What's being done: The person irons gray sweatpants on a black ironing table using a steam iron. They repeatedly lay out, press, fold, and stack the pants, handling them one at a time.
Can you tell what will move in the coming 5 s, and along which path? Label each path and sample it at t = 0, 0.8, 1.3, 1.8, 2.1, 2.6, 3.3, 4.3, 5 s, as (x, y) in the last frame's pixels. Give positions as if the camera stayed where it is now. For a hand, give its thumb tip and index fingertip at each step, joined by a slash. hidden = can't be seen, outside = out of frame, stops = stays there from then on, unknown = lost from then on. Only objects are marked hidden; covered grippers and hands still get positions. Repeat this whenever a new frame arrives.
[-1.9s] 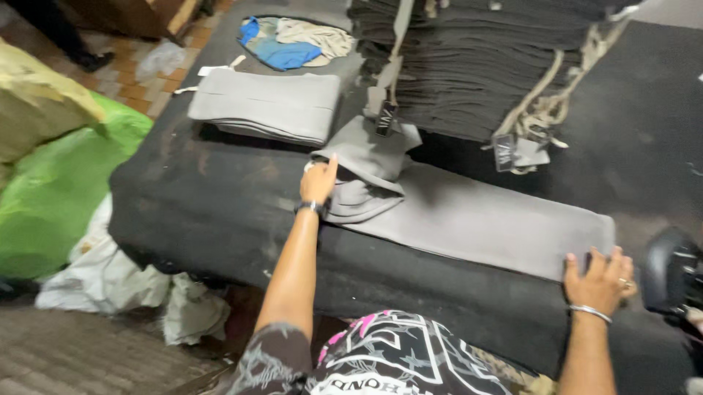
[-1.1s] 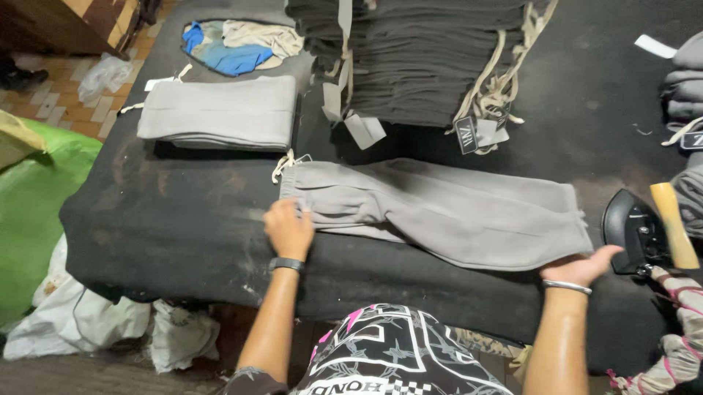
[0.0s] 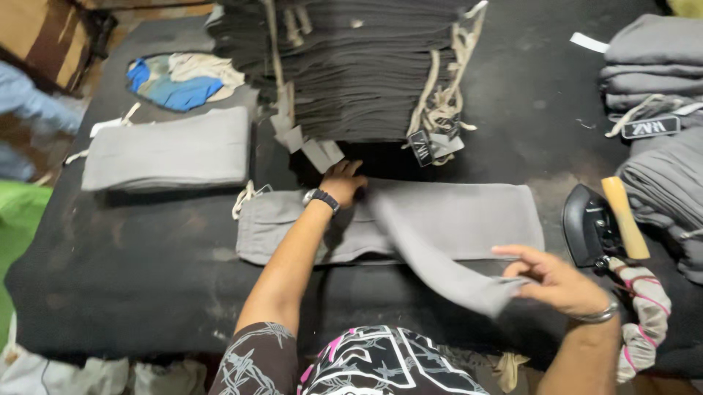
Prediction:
gray sweatpants: (395, 223) (397, 221) (401, 220) (338, 219) (329, 227) (326, 228) (325, 239) (409, 271) (124, 162)
left hand: (350, 195)/(364, 184) (362, 188)/(364, 174) (426, 258)/(424, 222) (348, 233)/(344, 226) (301, 257)/(289, 252) (299, 257)/(289, 252) (347, 271)/(357, 269) (347, 265)/(342, 254) (98, 179)/(86, 166)
right hand: (519, 283)/(506, 254) (543, 231)/(555, 229) (554, 214)/(555, 210) (402, 255)/(413, 223) (406, 265)/(400, 240) (368, 232)/(374, 206) (397, 248)/(394, 242) (461, 284)/(461, 282) (237, 202)/(237, 195)

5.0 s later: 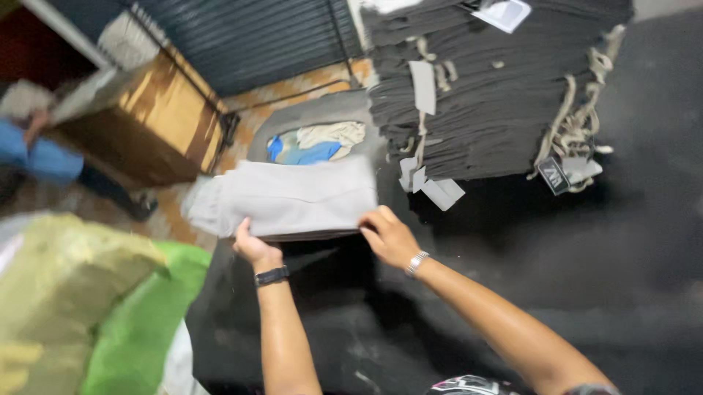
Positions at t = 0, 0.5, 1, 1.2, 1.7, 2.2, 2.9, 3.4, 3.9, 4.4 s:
gray sweatpants: (288, 200) (305, 200) (300, 198) (301, 191) (298, 195) (298, 195) (297, 201) (287, 192) stops
left hand: (254, 219)/(244, 210) (266, 224)/(252, 222) (340, 220)/(323, 227) (356, 209)/(354, 213) (350, 201)/(352, 205) (353, 194)/(359, 205) (362, 222)/(355, 228) (514, 319)/(513, 297) (531, 307)/(521, 281) (528, 306)/(517, 288)
right hand: (369, 231)/(367, 225) (468, 311)/(471, 297) (502, 322)/(502, 313) (502, 324)/(502, 315) (500, 326)/(501, 316) (501, 323)/(502, 312) (499, 323)/(500, 312) (549, 305)/(547, 298) outside outside

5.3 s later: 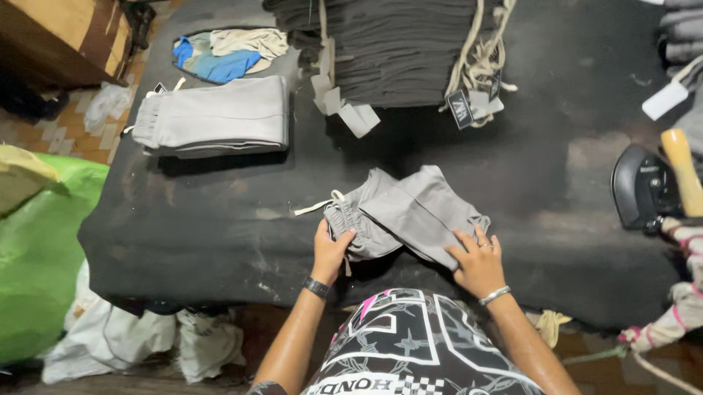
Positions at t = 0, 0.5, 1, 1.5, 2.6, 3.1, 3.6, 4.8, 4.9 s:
gray sweatpants: (406, 214) (433, 208) (404, 187) (397, 188) (420, 148) (420, 177) (428, 177) (420, 182) (419, 177)
black steam iron with wooden handle: (654, 187) (654, 187) (654, 187) (654, 187) (654, 187) (654, 187) (654, 187) (638, 182) (649, 174)
left hand: (353, 231)/(343, 214) (284, 188)/(278, 175) (295, 201)/(276, 193) (283, 197)/(269, 193) (284, 170)/(268, 171) (294, 190)/(289, 191) (300, 198)/(294, 195) stops
right hand: (455, 269)/(451, 245) (591, 194)/(620, 191) (524, 202)/(547, 206) (527, 197)/(544, 216) (573, 159)/(600, 166) (545, 181)/(564, 176) (556, 171)/(573, 168) (630, 178)/(664, 165) (661, 178)/(692, 175)

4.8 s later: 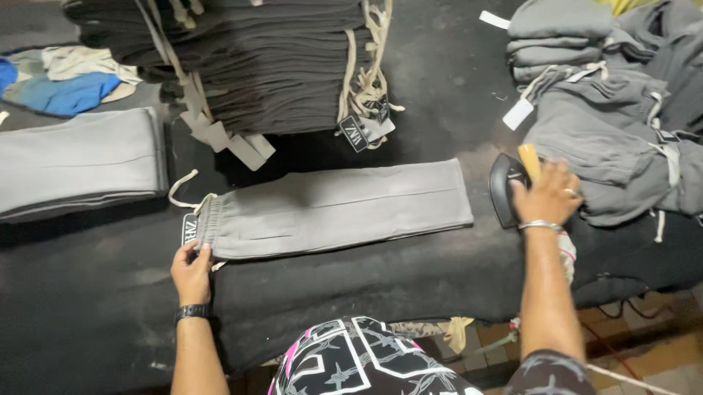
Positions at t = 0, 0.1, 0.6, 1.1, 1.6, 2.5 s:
black steam iron with wooden handle: (514, 187) (520, 178) (416, 187) (431, 184) (400, 192) (300, 198)
right hand: (508, 184)/(530, 171) (529, 181)/(549, 177) (424, 181)/(440, 173) (458, 189)/(461, 182) (425, 187)/(426, 179) (302, 190)/(321, 183)

